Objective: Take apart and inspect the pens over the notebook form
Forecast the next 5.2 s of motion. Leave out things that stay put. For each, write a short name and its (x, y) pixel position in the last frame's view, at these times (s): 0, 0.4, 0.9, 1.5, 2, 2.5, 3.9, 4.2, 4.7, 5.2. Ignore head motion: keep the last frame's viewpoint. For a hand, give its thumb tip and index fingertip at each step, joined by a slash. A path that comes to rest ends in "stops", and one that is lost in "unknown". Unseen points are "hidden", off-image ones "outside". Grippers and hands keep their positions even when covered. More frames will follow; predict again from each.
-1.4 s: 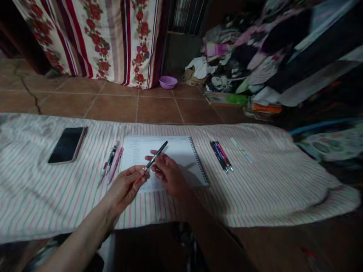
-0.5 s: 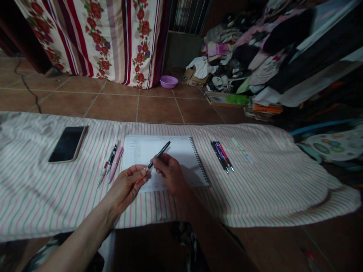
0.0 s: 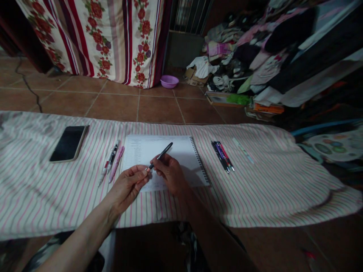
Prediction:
left hand: (146, 173)/(148, 170) (148, 173)/(147, 169) (147, 173)/(147, 169) (142, 166)/(147, 166) (139, 165)/(147, 160) (142, 169)/(146, 161) (144, 166)/(148, 160) (140, 164)/(147, 160) (140, 166)/(148, 161) (143, 166)/(147, 161)
right hand: (152, 160)/(155, 161) (153, 160)/(152, 158) (152, 161)/(152, 159) (152, 160)/(152, 160) (161, 153)/(162, 154) (160, 153)/(162, 155) (158, 155)/(159, 155) stops

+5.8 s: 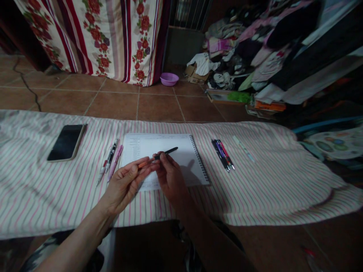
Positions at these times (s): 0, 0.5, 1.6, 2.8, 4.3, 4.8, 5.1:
black pen with clear lower barrel: (157, 157) (156, 158) (155, 158) (148, 159) (134, 159) (136, 163) (137, 163)
left hand: (141, 164)/(147, 160) (139, 165)/(147, 159) (137, 165)/(144, 159) (139, 163)/(136, 158) (127, 161)/(126, 156) (132, 163)/(128, 162) (134, 163)/(131, 164)
right hand: (161, 153)/(160, 155) (160, 153)/(160, 154) (159, 154)/(158, 155) (149, 158)/(149, 157) (146, 160)/(153, 153) (145, 166)/(146, 160) (146, 165)/(145, 164)

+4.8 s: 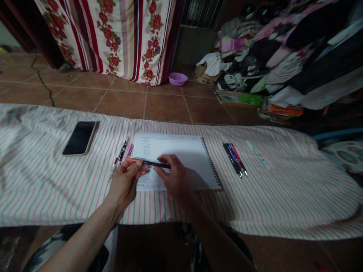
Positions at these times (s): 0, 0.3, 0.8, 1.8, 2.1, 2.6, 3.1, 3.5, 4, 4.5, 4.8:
right hand: (156, 167)/(157, 160) (157, 165)/(155, 165) (158, 165)/(154, 168) (155, 167)/(151, 166) (153, 169)/(154, 165) (153, 169)/(154, 162) (156, 165)/(153, 159) (155, 166)/(152, 166) (155, 166)/(152, 166) (156, 165)/(153, 162) (155, 165)/(154, 161)

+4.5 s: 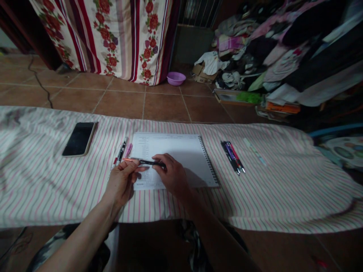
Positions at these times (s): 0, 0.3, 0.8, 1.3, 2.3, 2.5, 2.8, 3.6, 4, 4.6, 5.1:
black pen with clear lower barrel: (144, 162) (144, 162) (144, 162) (144, 162) (145, 162) (145, 162) (144, 161) (146, 158) (145, 158) (147, 158) (154, 156)
left hand: (140, 161)/(138, 163) (140, 162)/(137, 163) (138, 162)/(137, 163) (137, 162)/(136, 162) (138, 162)/(136, 163) (138, 162)/(136, 163) (135, 161)/(135, 162) (135, 162)/(136, 161) (137, 160)/(137, 160) (144, 160)/(140, 159) (130, 153)/(148, 156)
right hand: (155, 164)/(152, 161) (154, 164)/(153, 160) (154, 165)/(153, 160) (154, 164)/(153, 158) (154, 164)/(153, 156) (155, 164)/(153, 157) (156, 158)/(156, 155) (158, 156)/(158, 155) (157, 154)/(158, 157) (158, 154)/(159, 156) (164, 149)/(166, 151)

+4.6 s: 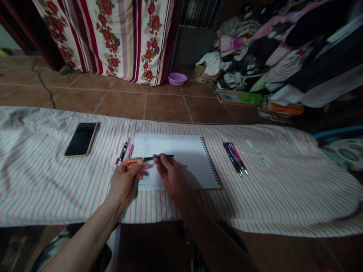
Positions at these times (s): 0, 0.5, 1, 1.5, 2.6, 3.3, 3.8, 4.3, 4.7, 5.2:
black pen with clear lower barrel: (149, 159) (156, 156) (156, 157) (158, 159) (161, 158) (167, 156) (160, 160) stops
left hand: (146, 161)/(142, 160) (132, 153)/(150, 157) (134, 158)/(149, 155) (141, 160)/(150, 157) (144, 160)/(158, 155) (151, 168)/(158, 161) (161, 171)/(161, 170) (159, 170)/(157, 173) (158, 168)/(157, 172) (155, 167)/(155, 174)
right hand: (160, 155)/(161, 156) (166, 149)/(168, 152) (166, 150)/(166, 152) (167, 151)/(167, 154) (171, 151)/(171, 150) (173, 147)/(173, 150) (163, 151)/(163, 155) (164, 150)/(164, 153) (162, 151)/(161, 156) (158, 155)/(158, 155)

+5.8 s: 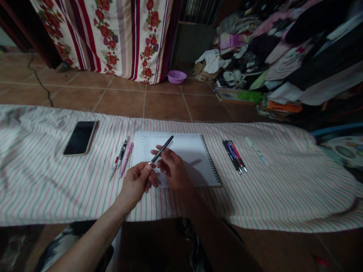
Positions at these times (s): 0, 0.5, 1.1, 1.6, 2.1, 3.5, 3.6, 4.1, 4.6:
right hand: (161, 150)/(157, 148) (153, 156)/(157, 159) (152, 157)/(155, 156) (152, 156)/(157, 158) (153, 156)/(158, 157) (152, 157)/(156, 157) (155, 154)/(154, 152) stops

